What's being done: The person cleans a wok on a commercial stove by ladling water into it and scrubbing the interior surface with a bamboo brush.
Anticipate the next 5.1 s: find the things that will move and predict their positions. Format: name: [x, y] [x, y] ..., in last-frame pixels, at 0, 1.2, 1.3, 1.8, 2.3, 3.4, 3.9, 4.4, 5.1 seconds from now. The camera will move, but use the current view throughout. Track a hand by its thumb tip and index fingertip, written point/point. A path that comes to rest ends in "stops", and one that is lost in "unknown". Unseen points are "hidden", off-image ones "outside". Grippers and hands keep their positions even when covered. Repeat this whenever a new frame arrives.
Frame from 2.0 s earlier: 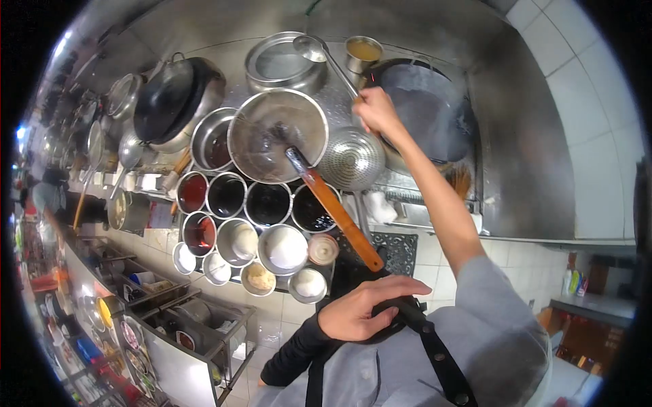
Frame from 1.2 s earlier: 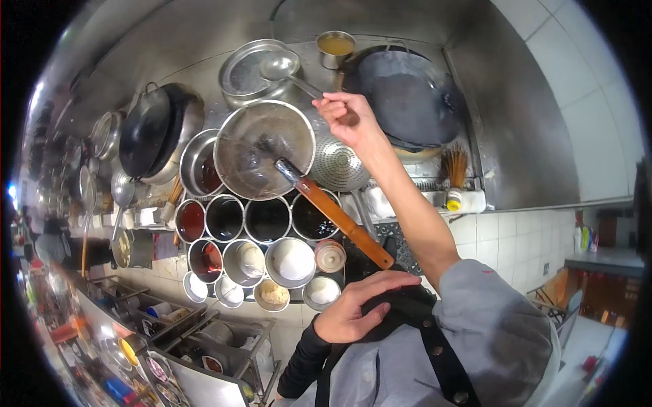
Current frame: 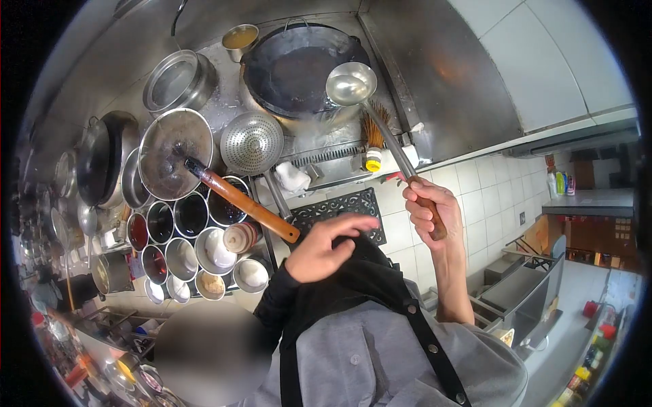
long-handled steel ladle: [381, 126] [418, 119] [418, 121] [394, 126] [391, 121] stops
perforated steel skimmer: [253, 147] [262, 144] [267, 144] [272, 93] [301, 70] [305, 69] [305, 71] [299, 70] [297, 72]
bamboo wok brush: [375, 134] [375, 134] [375, 134] [375, 134] [391, 120] [321, 37] [333, 22] [355, 87] [304, 48]
left hand: [347, 244]/[373, 221] [275, 182]/[277, 183] [275, 183]/[277, 186] [270, 167]/[271, 178] [283, 101]/[277, 111] [285, 106]/[287, 116] [288, 111]/[283, 120] [285, 106]/[280, 124] [285, 114]/[280, 124]
right hand: [418, 184]/[405, 178] [430, 191]/[431, 174] [423, 189]/[427, 173] [381, 164]/[393, 159] [397, 151]/[393, 152] [328, 54]/[326, 42] [344, 45]/[345, 32] [368, 114]/[371, 97] [313, 63]/[317, 54]

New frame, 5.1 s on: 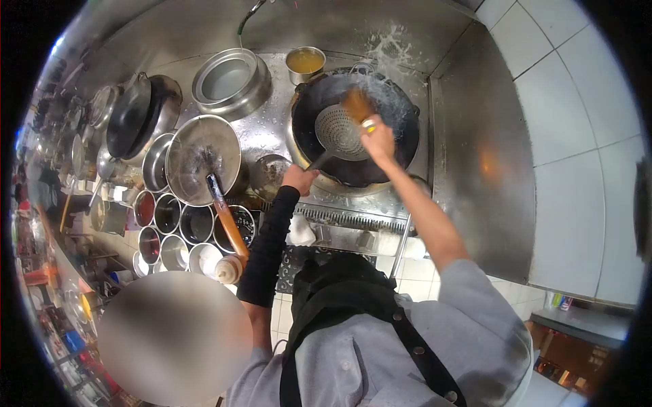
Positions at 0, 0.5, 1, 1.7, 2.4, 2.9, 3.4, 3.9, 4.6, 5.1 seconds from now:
perforated steel skimmer: [342, 133] [347, 137] [331, 132] [279, 181] stops
bamboo wok brush: [360, 109] [376, 103] [403, 115] [358, 152] [384, 133] [358, 157] [328, 134] [328, 103] [447, 149] [401, 179]
white cloth: [301, 231] [301, 231] [301, 231] [301, 231] [298, 224] [286, 243] [288, 244] [303, 227] [351, 188] [329, 199]
left hand: [315, 171]/[307, 180] [316, 173]/[308, 182] [310, 181]/[299, 185] [277, 244]/[281, 245] [308, 230]/[283, 222] [275, 246]/[279, 239] [253, 243]/[288, 226] [284, 221]/[298, 214] [344, 176]/[349, 181] [327, 189]/[328, 195]
right hand: [362, 130]/[369, 121] [377, 128]/[386, 115] [409, 145]/[412, 129] [371, 156]/[376, 149] [387, 145]/[391, 134] [371, 164]/[376, 158] [340, 146]/[347, 141] [333, 120]/[341, 121] [448, 185]/[463, 171] [415, 206]/[422, 197]

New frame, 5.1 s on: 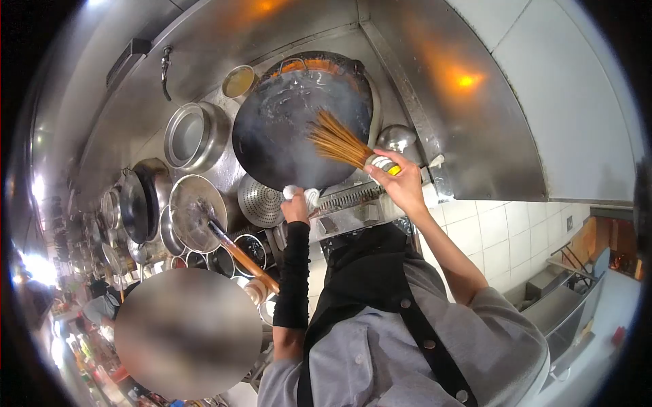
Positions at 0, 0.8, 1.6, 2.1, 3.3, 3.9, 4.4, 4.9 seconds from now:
long-handled steel ladle: [399, 149] [399, 149] [399, 149] [409, 179] [168, 156] [179, 175] [244, 140] [176, 150]
bamboo wok brush: [348, 147] [326, 169] [360, 148] [384, 159] stops
white cloth: [303, 196] [286, 185] [282, 196] [316, 174] [229, 308] [224, 293] [246, 275] [236, 286]
large black two-handled wok: [301, 129] [308, 110] [307, 124] [308, 115] stops
left hand: [298, 188]/[303, 192] [286, 176]/[279, 187] [282, 184]/[280, 187] [306, 164]/[313, 165] [232, 306]/[236, 297] [226, 296]/[234, 277] [246, 274]/[263, 254] [237, 279]/[244, 269]
right hand: [368, 169]/[375, 154] [347, 172]/[348, 173] [398, 177]/[393, 168] [403, 221]/[420, 208] [190, 163]/[194, 166] [205, 173]/[204, 179] [288, 173]/[291, 176] [216, 167]/[222, 164]

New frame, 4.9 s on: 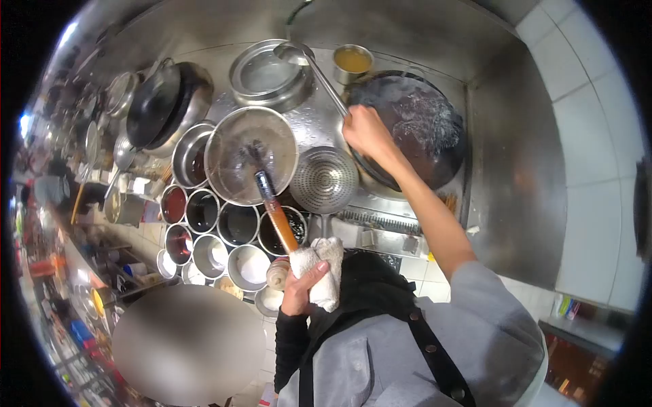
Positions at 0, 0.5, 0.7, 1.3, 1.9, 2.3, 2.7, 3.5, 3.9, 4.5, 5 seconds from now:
long-handled steel ladle: [320, 77] [275, 82] [284, 85] [445, 169] [466, 174] [448, 162] [435, 146] [420, 143] [418, 133] [446, 149] [428, 156]
bamboo wok brush: [448, 207] [448, 207] [448, 207] [448, 207] [448, 207] [443, 220] [460, 181] [415, 127] [425, 141] [408, 138] [440, 135]
white cloth: [320, 271] [278, 279] [285, 271] [366, 246] [422, 233] [410, 218] [384, 199] [354, 174] [372, 184] [370, 171] [395, 236]
left hand: [322, 263]/[323, 253] [279, 275]/[275, 258] [286, 266]/[286, 251] [357, 241]/[373, 235] [416, 219]/[435, 218] [401, 206]/[418, 206] [380, 191]/[394, 197] [351, 170]/[366, 171] [365, 173]/[381, 175] [364, 164]/[386, 168] [401, 236]/[387, 225]
right hand: [350, 128]/[353, 129] [283, 78]/[283, 83] [307, 90]/[301, 96] [444, 208]/[443, 217] [439, 209]/[438, 213] [432, 236]/[438, 243] [463, 219]/[471, 205] [433, 149]/[430, 132] [440, 160]/[443, 146] [429, 157]/[427, 142] [447, 155]/[453, 147]

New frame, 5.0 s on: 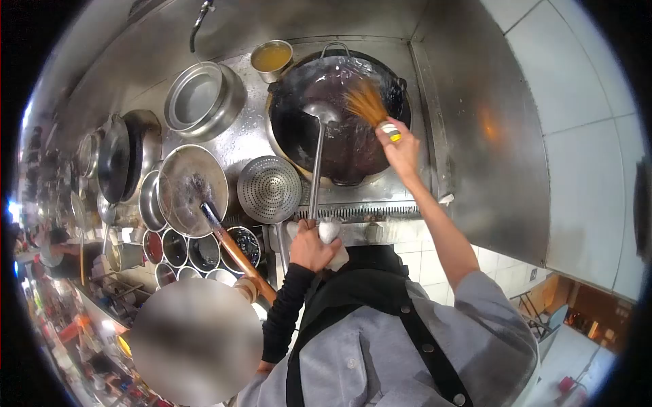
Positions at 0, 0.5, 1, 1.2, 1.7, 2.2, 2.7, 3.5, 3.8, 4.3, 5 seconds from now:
long-handled steel ladle: [319, 158] [323, 155] [323, 158] [325, 166] [352, 186] [389, 213] [414, 192] [416, 200] stops
bamboo wok brush: [372, 110] [370, 122] [377, 120] [372, 122] [310, 119] [328, 97] [342, 87] [322, 78] [351, 145] [318, 145] [367, 169]
white cloth: [330, 239] [332, 239] [329, 244] [317, 249] [324, 270] [360, 270] [405, 266] [343, 270] [323, 266] [320, 256] [325, 204]
left hand: [336, 239]/[321, 229] [335, 234]/[327, 225] [329, 239]/[318, 232] [323, 260]/[306, 248] [327, 287]/[317, 264] [362, 284]/[355, 264] [406, 273]/[405, 274] [350, 270]/[348, 270] [329, 263]/[329, 268] [324, 259]/[326, 254] [316, 184]/[329, 190]
right hand: [376, 133]/[384, 120] [373, 147]/[383, 135] [384, 135]/[390, 128] [385, 126]/[389, 120] [323, 123]/[329, 115] [329, 119]/[336, 112] [339, 111]/[347, 104] [320, 102]/[330, 92] [365, 156]/[363, 143] [337, 159]/[339, 144] [388, 177]/[385, 161]

